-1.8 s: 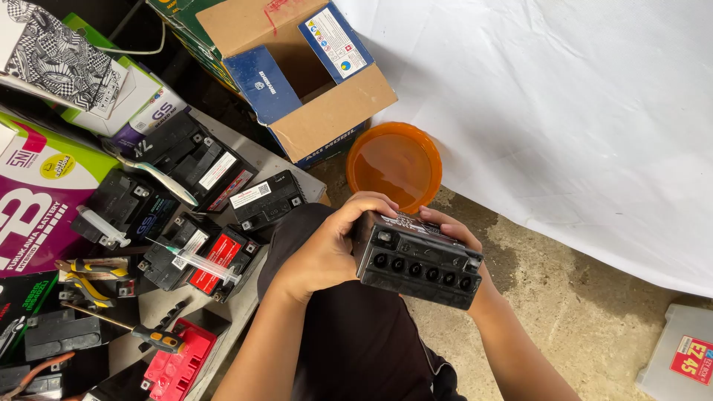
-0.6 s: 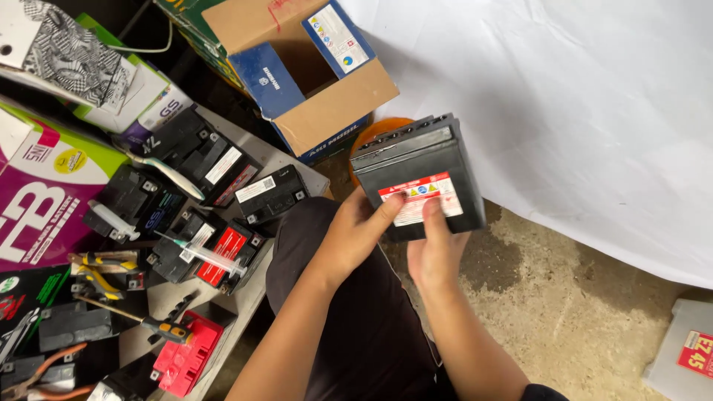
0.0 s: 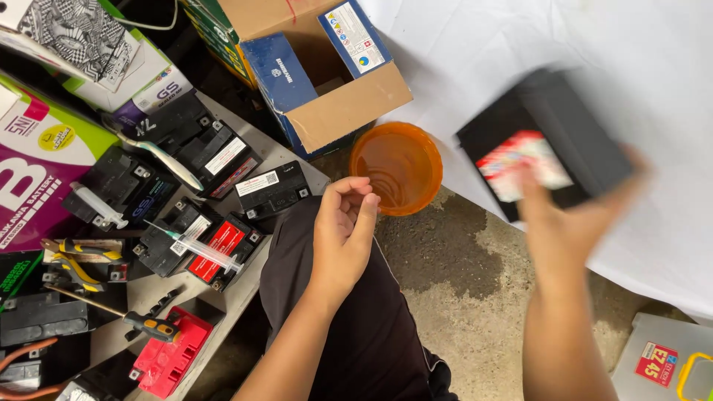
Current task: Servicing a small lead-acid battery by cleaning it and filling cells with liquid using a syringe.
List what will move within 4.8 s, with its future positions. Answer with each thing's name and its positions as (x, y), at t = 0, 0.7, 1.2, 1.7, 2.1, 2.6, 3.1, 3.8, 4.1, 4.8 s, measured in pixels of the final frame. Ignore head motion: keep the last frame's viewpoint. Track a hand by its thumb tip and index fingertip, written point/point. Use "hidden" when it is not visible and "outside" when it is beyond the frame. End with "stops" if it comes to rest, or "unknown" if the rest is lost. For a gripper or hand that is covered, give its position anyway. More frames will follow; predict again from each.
small black battery with six open cells and red-white warning label: (543, 143) (478, 143) (487, 144) (474, 166) (447, 184) (371, 284) outside outside outside outside
left hand: (374, 204)/(368, 184) (377, 196)/(376, 176) (380, 202)/(377, 183) (383, 211)/(379, 196) (419, 271)/(419, 255) (369, 335)/(352, 270) outside/(183, 362) outside outside outside
right hand: (526, 163)/(615, 137) (460, 141)/(513, 117) (476, 145)/(526, 126) (467, 164)/(511, 150) (469, 178)/(482, 173) (443, 266)/(411, 232) (292, 368)/(274, 336) outside/(133, 389) outside/(38, 387) outside/(29, 392)

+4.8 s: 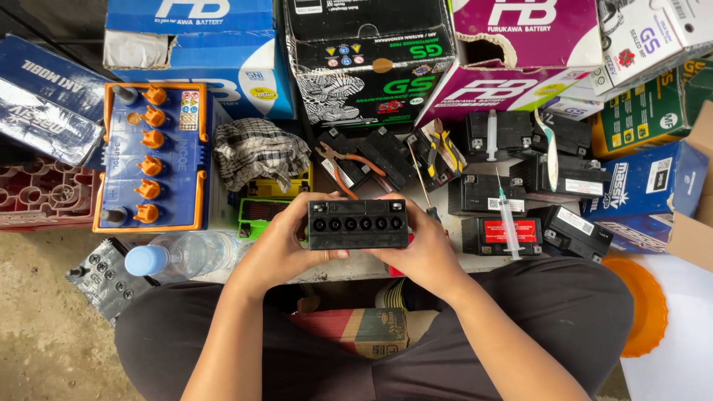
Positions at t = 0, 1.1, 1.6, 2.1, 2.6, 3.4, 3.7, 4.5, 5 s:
small black battery with six open cells and red-white warning label: (358, 224) (344, 230) (344, 230) (344, 230) hidden hidden hidden (345, 227) (354, 227)
black-and-white checkered cloth: (261, 154) (272, 145) (378, 175) (421, 229) (320, 229) (331, 233) (304, 230) (390, 229) (321, 236)
left hand: (344, 259)/(336, 204) (265, 163)/(278, 133) (311, 223)/(289, 181) (343, 271)/(304, 186) (338, 258)/(325, 199) (324, 265)/(326, 202) (334, 260)/(322, 214) (348, 263)/(329, 204) (329, 252)/(330, 203)
right hand: (366, 253)/(382, 202) (405, 286)/(438, 218) (474, 303)/(528, 267) (412, 277)/(403, 216) (344, 251)/(301, 213) (360, 249)/(315, 216) (328, 232)/(300, 206) (416, 255)/(383, 215) (350, 254)/(310, 216)

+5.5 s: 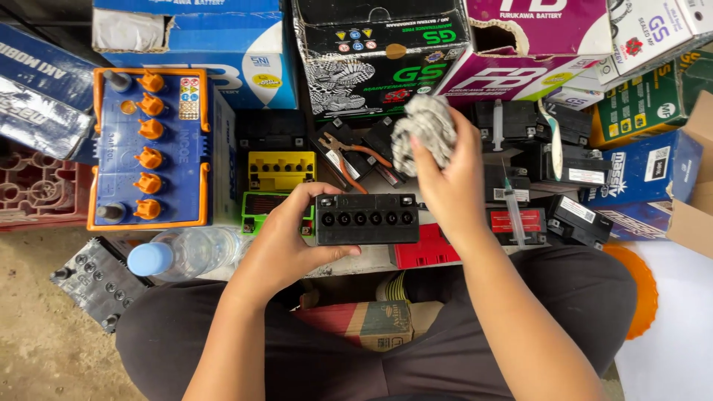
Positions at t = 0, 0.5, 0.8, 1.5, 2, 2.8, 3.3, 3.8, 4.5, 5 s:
small black battery with six open cells and red-white warning label: (367, 219) (362, 220) (354, 221) (360, 223) (362, 224) (361, 228) (357, 227) (356, 227) (339, 231) (339, 231)
black-and-white checkered cloth: (423, 135) (373, 115) (284, 115) (279, 137) stops
clear syringe with green needle hub: (515, 216) (515, 216) (515, 216) (514, 216) (538, 217) (471, 114) (434, 155) (393, 192) (357, 199) (350, 198)
left hand: (352, 255)/(336, 198) (352, 257)/(336, 200) (353, 256)/(335, 198) (349, 260)/(331, 197) (349, 256)/(331, 200) (333, 264)/(332, 204) (333, 264)/(332, 205) (334, 263)/(331, 204) (316, 265)/(320, 190) (323, 213)/(344, 188)
right hand: (415, 143)/(443, 110) (362, 123)/(393, 84) (284, 151)/(323, 75) (502, 228)/(519, 202) (531, 236)/(555, 204) (494, 124)/(514, 73) (444, 166)/(477, 99) (400, 213)/(421, 149) (373, 222)/(376, 154) (364, 220)/(346, 158)

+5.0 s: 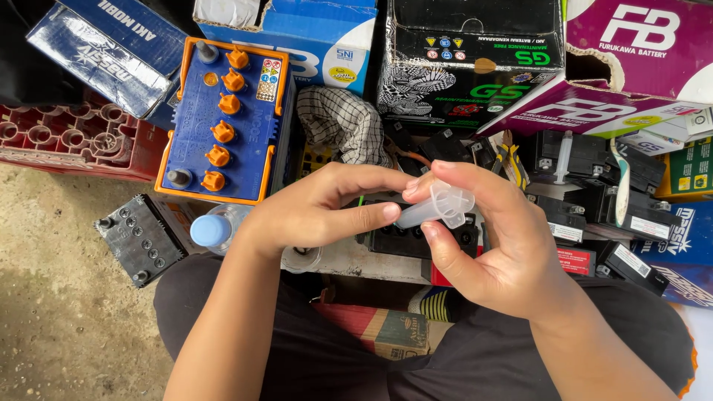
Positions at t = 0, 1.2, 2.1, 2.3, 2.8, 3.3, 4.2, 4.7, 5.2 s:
clear syringe with green needle hub: (432, 208) (422, 213) (423, 202) (423, 202) (428, 202) (430, 204) (676, 270) (674, 257) (642, 235)
left hand: (388, 217)/(413, 195) (393, 227)/(416, 218) (397, 221)/(420, 212) (397, 220)/(421, 213) (398, 224)/(420, 218) (398, 225)/(422, 214) (335, 181)/(366, 150) unknown
right hand: (432, 232)/(437, 167) (425, 227)/(418, 196) (433, 208)/(430, 184) (432, 209)/(431, 183) (438, 203)/(439, 182) (442, 205)/(448, 179) outside outside/(687, 238) (708, 267)/outside

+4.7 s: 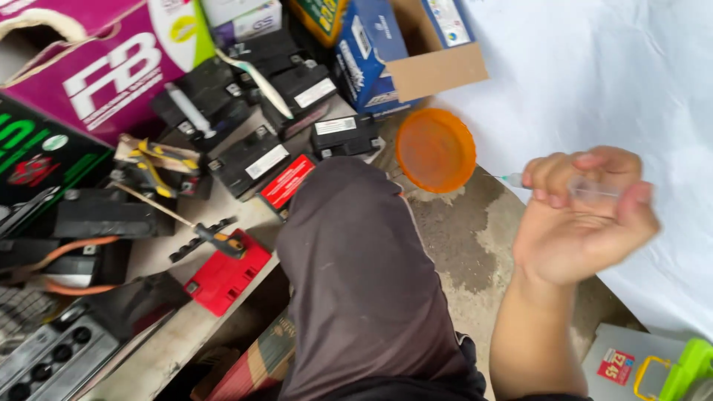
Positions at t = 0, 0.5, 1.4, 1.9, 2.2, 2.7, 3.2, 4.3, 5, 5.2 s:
clear syringe with green needle hub: (574, 186) (546, 173) (341, 205) (327, 209) (320, 210) (297, 235) (289, 233) (290, 229) (298, 227) (302, 224)
right hand: (645, 190)/(579, 166) (603, 188)/(602, 138) (383, 191)/(354, 145) (362, 201)/(334, 169) (351, 198)/(321, 184) (310, 240)/(290, 222) (299, 236)/(279, 223) (301, 231)/(283, 230) (319, 225)/(296, 224) (328, 218)/(302, 220)

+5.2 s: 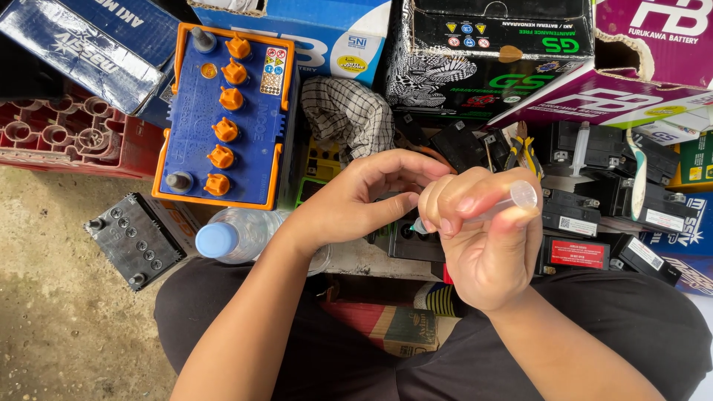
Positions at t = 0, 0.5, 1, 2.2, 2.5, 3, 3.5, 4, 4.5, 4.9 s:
clear syringe with green needle hub: (478, 209) (482, 210) (608, 225) (522, 224) (527, 217) (538, 211) (551, 211) (545, 216) (499, 228) (509, 214)
right hand: (521, 210)/(471, 205) (526, 213)/(471, 208) outside/(643, 234) (577, 231)/(507, 228) (588, 225)/(514, 223) (614, 220)/(528, 222) (643, 220)/(534, 229) (622, 223)/(523, 237) (531, 237)/(465, 248) (570, 219)/(480, 235)

